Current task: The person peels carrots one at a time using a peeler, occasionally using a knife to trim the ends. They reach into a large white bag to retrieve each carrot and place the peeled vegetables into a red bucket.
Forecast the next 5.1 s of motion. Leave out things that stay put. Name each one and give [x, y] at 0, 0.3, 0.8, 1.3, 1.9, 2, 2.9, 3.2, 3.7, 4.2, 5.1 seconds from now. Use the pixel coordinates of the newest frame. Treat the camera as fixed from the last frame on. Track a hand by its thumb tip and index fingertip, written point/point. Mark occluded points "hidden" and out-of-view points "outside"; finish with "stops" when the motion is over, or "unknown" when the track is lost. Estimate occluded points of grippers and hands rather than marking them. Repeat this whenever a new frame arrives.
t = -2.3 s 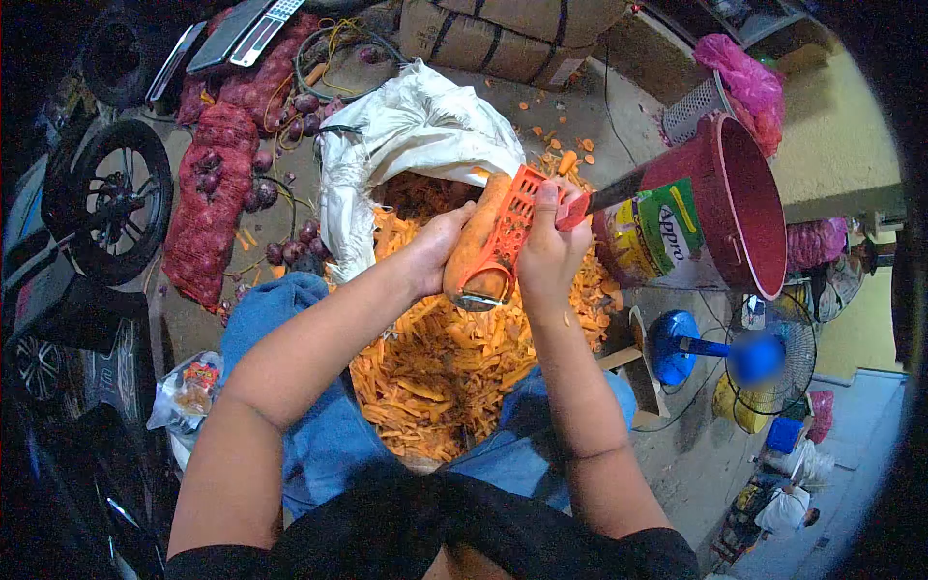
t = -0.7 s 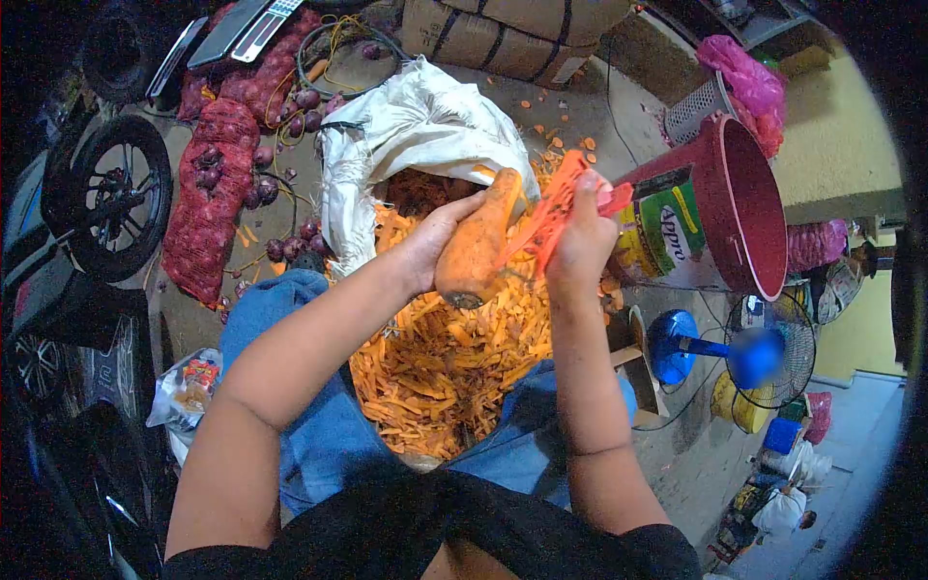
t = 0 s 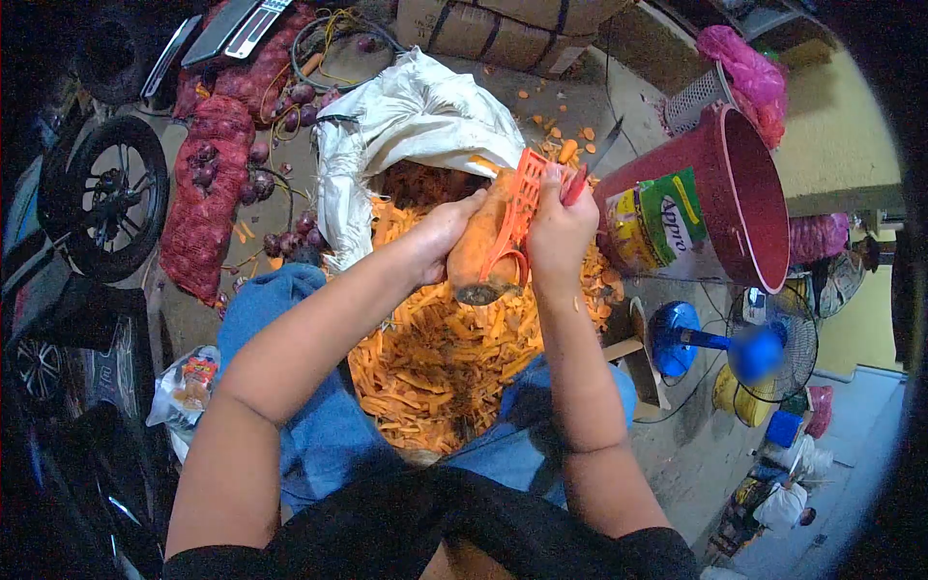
large thick carrot: [484, 242] [479, 236] [476, 234] [494, 292] [476, 259] [492, 291] [486, 259] [476, 270] [493, 271] [471, 238] [486, 285]
orange plastic peeler: [518, 215] [515, 215] [524, 213] [600, 190] [518, 214] [572, 191] [611, 189] [506, 224] [597, 195] [521, 215] [615, 198]
red-handled knife: [586, 171] [591, 170] [608, 190] [650, 188] [584, 184] [626, 180] [670, 190] [561, 193] [645, 190] [597, 178] [668, 195]
left hand: [485, 190]/[513, 209] [481, 184]/[511, 202] [473, 186]/[509, 200] [506, 238]/[524, 260] [490, 209]/[517, 228] [508, 242]/[522, 267] [493, 217]/[515, 241] [492, 216]/[516, 232] [506, 225]/[529, 249] [479, 197]/[511, 219] [498, 249]/[513, 277]
right hand: [552, 167]/[540, 181] [553, 162]/[537, 178] [569, 168]/[556, 171] [626, 171]/[611, 174] [560, 170]/[551, 176] [608, 168]/[604, 174] [641, 174]/[628, 178] [542, 175]/[537, 183] [630, 179]/[620, 186] [551, 170]/[541, 174] [639, 184]/[631, 189]

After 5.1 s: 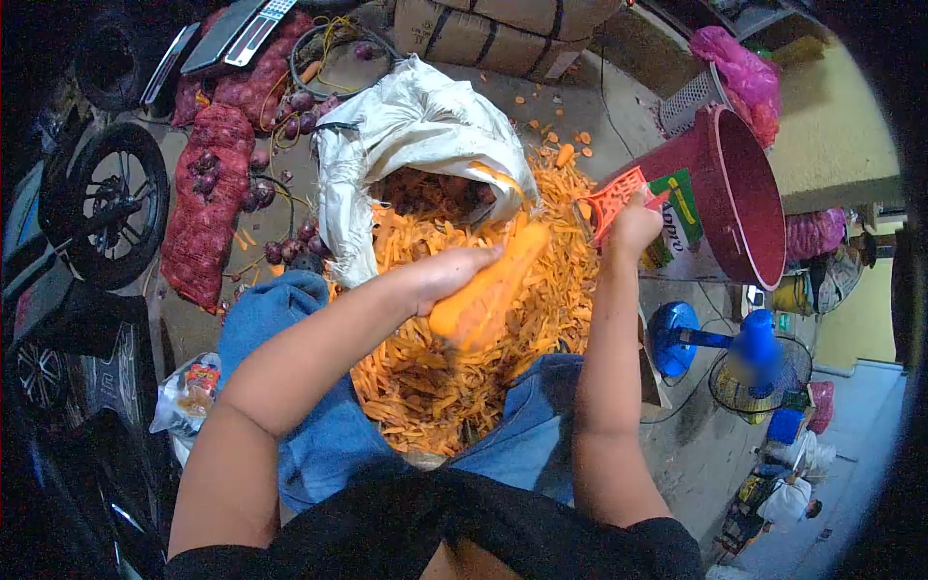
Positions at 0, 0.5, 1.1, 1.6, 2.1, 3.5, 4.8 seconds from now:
large thick carrot: [489, 287] [491, 284] [490, 280] [494, 293] [493, 293] [468, 243] [496, 293]
orange plastic peeler: [612, 200] [589, 196] [599, 196] [605, 194] [583, 195] [516, 225] [595, 192]
red-handled knife: [664, 196] [632, 193] [645, 190] [651, 190] [635, 184] [592, 184] [637, 185]
left hand: [499, 252]/[514, 279] [495, 245]/[514, 269] [494, 241]/[515, 257] [501, 247]/[519, 251] [506, 255]/[524, 271] [480, 204]/[504, 225] [507, 260]/[521, 280]
right hand: [635, 186]/[627, 191] [610, 177]/[607, 186] [623, 181]/[617, 186] [636, 177]/[630, 187] [617, 174]/[613, 182] [549, 176]/[542, 176] [623, 178]/[620, 187]

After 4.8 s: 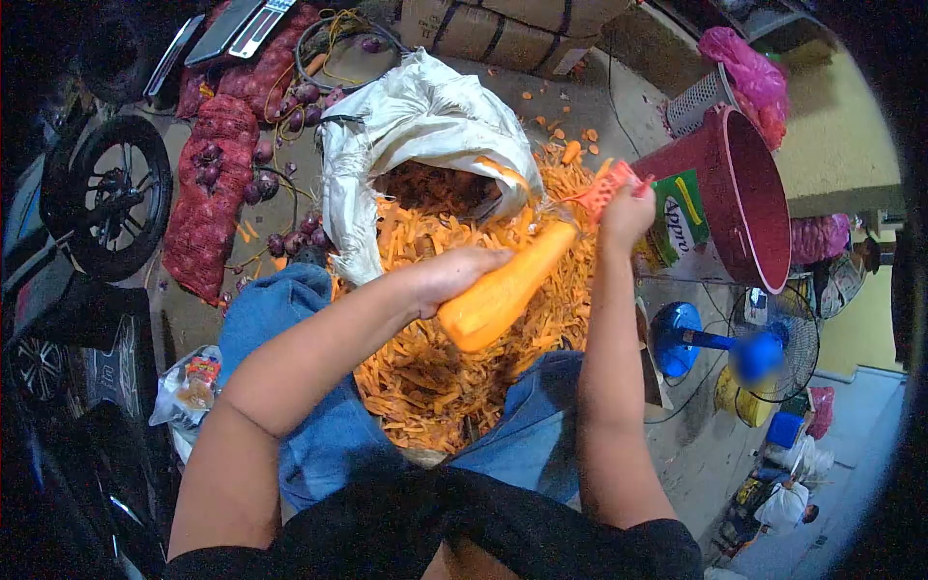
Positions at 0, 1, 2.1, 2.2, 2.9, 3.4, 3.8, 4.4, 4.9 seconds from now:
large thick carrot: [502, 290] [499, 199] [499, 195] [503, 207] [490, 197] [500, 196] [508, 203] [517, 252] [461, 192]
orange plastic peeler: [603, 190] [533, 254] [526, 254] [534, 255] [540, 265] [540, 267] [539, 269] [516, 261] [500, 255]
red-handled knife: [645, 184] [547, 207] [565, 179] [575, 174] [540, 219] [545, 221] [551, 221] [536, 206] [526, 197]
left hand: [513, 257]/[527, 277] [480, 233]/[473, 203] [462, 184]/[482, 169] [462, 201]/[479, 195] [470, 233]/[475, 188] [481, 228]/[484, 177] [485, 228]/[491, 180] [497, 282]/[516, 225] [423, 138]/[494, 164]
right hand: [632, 177]/[628, 185] [538, 213]/[553, 219] [548, 185]/[531, 177] [548, 184]/[532, 178] [549, 231]/[552, 216] [551, 233]/[555, 217] [549, 228]/[552, 215] [510, 225]/[503, 232] [498, 212]/[489, 220]

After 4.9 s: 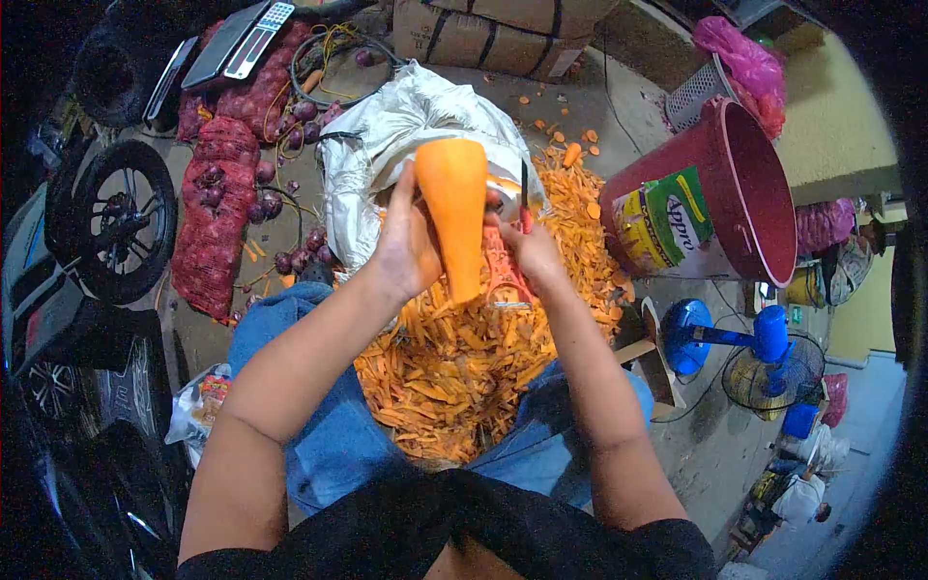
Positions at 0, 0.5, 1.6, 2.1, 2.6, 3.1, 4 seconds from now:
large thick carrot: [455, 212] [481, 203] [448, 335] [837, 202] hidden hidden hidden
orange plastic peeler: [502, 267] [525, 262] [745, 273] [758, 292] [727, 256] [680, 222] [660, 221]
red-handled knife: [525, 207] [566, 208] [730, 281] [740, 292] [709, 265] [673, 232] [652, 233]
left hand: [414, 161]/[487, 181] [427, 164]/[483, 170] [471, 331]/[452, 321] [803, 190]/[795, 181] [442, 227]/[444, 233] [484, 192]/[485, 182] [447, 215]/[433, 213]
right hand: [497, 224]/[489, 233] [536, 208]/[524, 205] [759, 270]/[747, 260] [772, 284]/[764, 281] [742, 246]/[732, 241] [695, 203]/[685, 200] [677, 194]/[667, 187]

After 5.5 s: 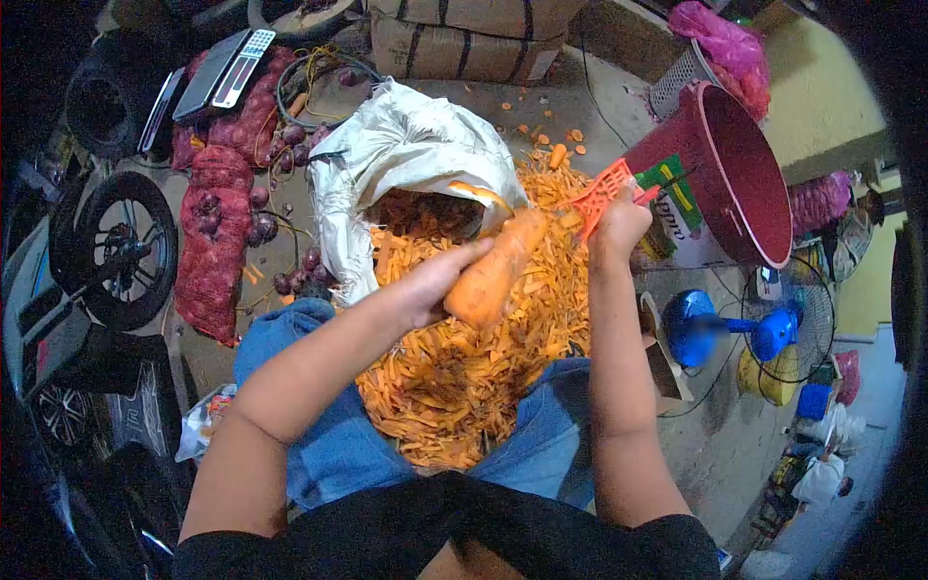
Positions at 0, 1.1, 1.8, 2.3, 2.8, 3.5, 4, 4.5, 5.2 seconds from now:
orange plastic peeler: [600, 196] [613, 198] [539, 212] [569, 206] [599, 196] [506, 245] [524, 234] [559, 217] [503, 245]
red-handled knife: [655, 190] [664, 195] [606, 188] [636, 186] [663, 185] [575, 216] [597, 205] [630, 194] [561, 207]
slimmer carrot: [496, 268] [506, 278] [487, 253] [487, 257] [494, 273] [482, 276] [485, 260] [493, 263] [488, 289]
left hand: [486, 243]/[510, 266] [499, 250]/[515, 268] [482, 228]/[507, 246] [487, 229]/[511, 250] [496, 237]/[515, 264] [486, 229]/[516, 250] [480, 229]/[508, 247] [493, 231]/[513, 252] [496, 242]/[517, 256]
right hand: [625, 180]/[611, 186] [638, 179]/[627, 184] [569, 180]/[560, 185] [603, 175]/[595, 174] [630, 174]/[619, 176] [560, 201]/[552, 205] [565, 194]/[555, 202] [594, 184]/[584, 190] [541, 202]/[540, 208]

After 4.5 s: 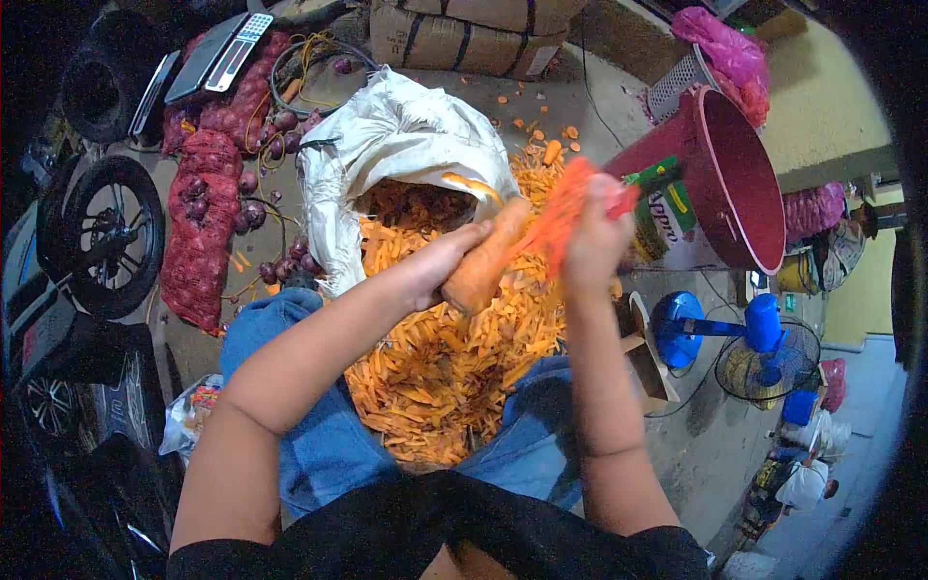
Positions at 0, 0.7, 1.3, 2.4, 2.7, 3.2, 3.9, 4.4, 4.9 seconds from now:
orange plastic peeler: [558, 213] [499, 240] [529, 222] [554, 207] [621, 204] [607, 199] [568, 188] [570, 196] [501, 222]
red-handled knife: [632, 194] [561, 204] [587, 197] [614, 192] [682, 201] [668, 190] [635, 186] [638, 179] [565, 189]
slimmer carrot: [487, 258] [481, 285] [487, 288] [491, 283] [493, 277] [472, 251] [476, 248] [468, 234] [474, 252]
left hand: [488, 225]/[508, 247] [492, 236]/[512, 252] [499, 248]/[517, 265] [495, 249]/[516, 252] [499, 262]/[511, 255] [470, 213]/[496, 232] [473, 216]/[492, 229] [462, 205]/[482, 222] [474, 205]/[501, 223]
right hand: [596, 182]/[584, 187] [541, 197]/[539, 203] [569, 187]/[563, 193] [595, 176]/[587, 181] [657, 187]/[644, 193] [635, 176]/[629, 178] [599, 166]/[597, 169] [603, 164]/[595, 168] [538, 184]/[530, 196]

